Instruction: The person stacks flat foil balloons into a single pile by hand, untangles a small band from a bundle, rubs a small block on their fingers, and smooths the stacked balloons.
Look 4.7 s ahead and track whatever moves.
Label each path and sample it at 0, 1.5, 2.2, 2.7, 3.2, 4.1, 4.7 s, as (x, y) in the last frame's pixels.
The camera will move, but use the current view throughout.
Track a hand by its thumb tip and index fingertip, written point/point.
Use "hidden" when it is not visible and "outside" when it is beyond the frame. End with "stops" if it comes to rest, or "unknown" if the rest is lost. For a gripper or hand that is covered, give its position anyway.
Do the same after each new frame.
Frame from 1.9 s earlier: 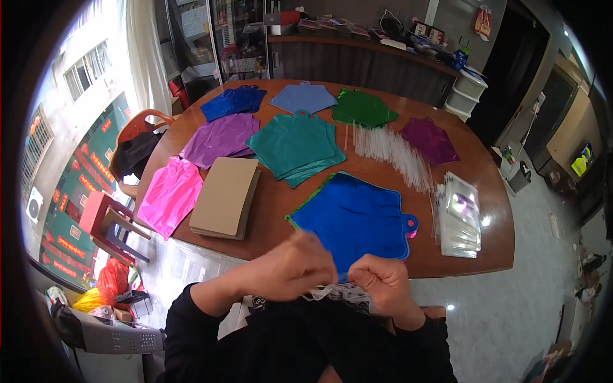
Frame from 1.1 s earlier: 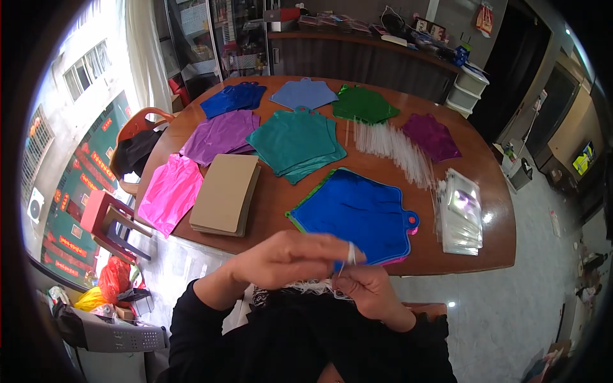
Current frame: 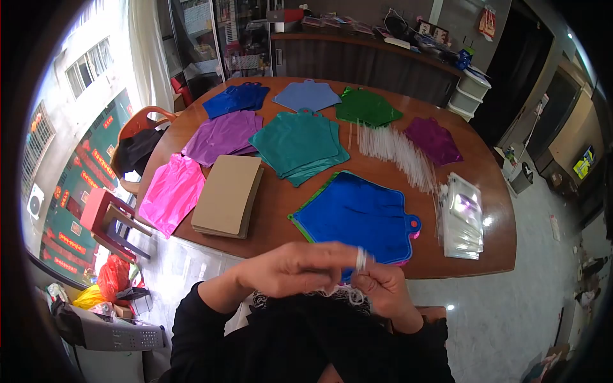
white ribbon coil: (361, 259) (362, 291) (356, 230) (356, 266) (355, 238) (351, 241) (355, 247)
left hand: (325, 284)/(354, 279) (328, 299)/(363, 296) (331, 264)/(360, 250) (330, 280)/(358, 274) (336, 263)/(360, 252) (341, 244)/(353, 246) (340, 245)/(355, 245)
right hand: (353, 278)/(352, 287) (364, 275)/(363, 283) (353, 273)/(352, 279) (363, 258)/(363, 263) (353, 258)/(351, 260) (360, 251)/(351, 234) (356, 255)/(359, 250)

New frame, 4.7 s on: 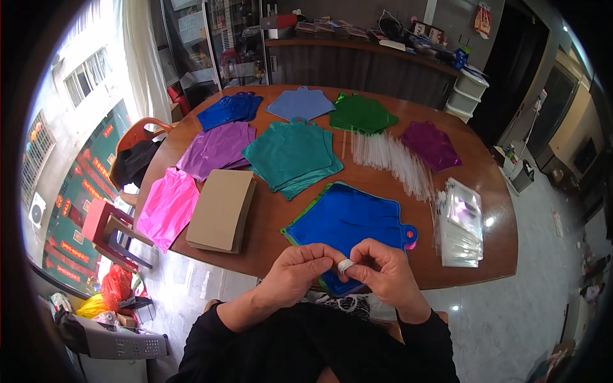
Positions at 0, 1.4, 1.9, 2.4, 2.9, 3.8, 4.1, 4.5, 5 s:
white ribbon coil: (345, 265) (333, 260) (315, 257) (315, 256) (307, 246) (305, 230) (287, 219) (253, 203) (242, 200)
left hand: (329, 263)/(345, 263) (323, 253)/(321, 257) (317, 255)/(313, 258) (308, 253)/(303, 258) (298, 241)/(294, 249) (285, 240)/(280, 231) (232, 231)/(215, 210) (185, 228)/(167, 214) (183, 231)/(176, 208)
right hand: (346, 273)/(349, 268) (341, 259)/(342, 257) (324, 259)/(326, 259) (318, 256)/(319, 257) (317, 243)/(316, 232) (316, 229)/(320, 230) (293, 218)/(293, 221) (253, 208)/(250, 212) (243, 203)/(241, 210)

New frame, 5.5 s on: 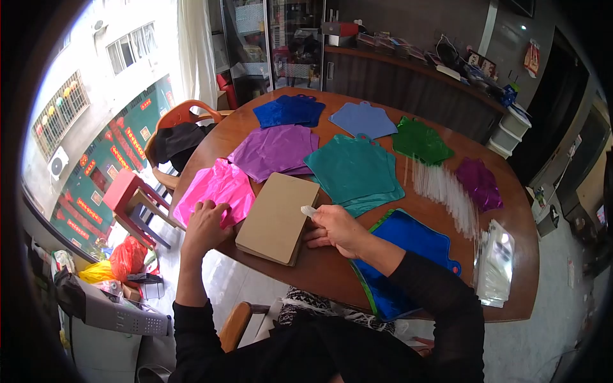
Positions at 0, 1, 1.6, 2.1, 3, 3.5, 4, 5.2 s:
white ribbon coil: (308, 211) (287, 208) (287, 208) (288, 210) (315, 211) (315, 202) (316, 192) (308, 181)
bright pink foil balloon: (216, 193) (212, 191) (180, 159) (203, 195) (203, 197) stops
left hand: (226, 228)/(226, 209) (213, 219)/(215, 207) (157, 176)/(155, 169) (201, 221)/(201, 214) (203, 224)/(201, 201) (213, 222)/(215, 199) (225, 222)/(227, 198) (238, 230)/(243, 207)
right hand: (312, 215)/(307, 221) (292, 212)/(288, 218) (290, 214)/(288, 221) (291, 214)/(285, 219) (319, 210)/(320, 205) (322, 200)/(325, 198) (320, 192)/(325, 188) (313, 177)/(321, 181)

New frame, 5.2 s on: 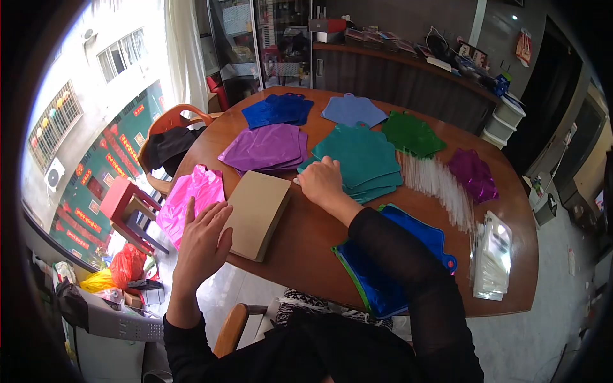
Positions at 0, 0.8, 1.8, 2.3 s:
white ribbon coil: (295, 180) (301, 178) (316, 188) (316, 188)
left hand: (226, 233)/(230, 210) (300, 274)/(311, 245) outside (329, 274)/(339, 264)
right hand: (302, 176)/(310, 180) (305, 190)/(302, 176) (390, 246)/(383, 227) (422, 273)/(421, 267)

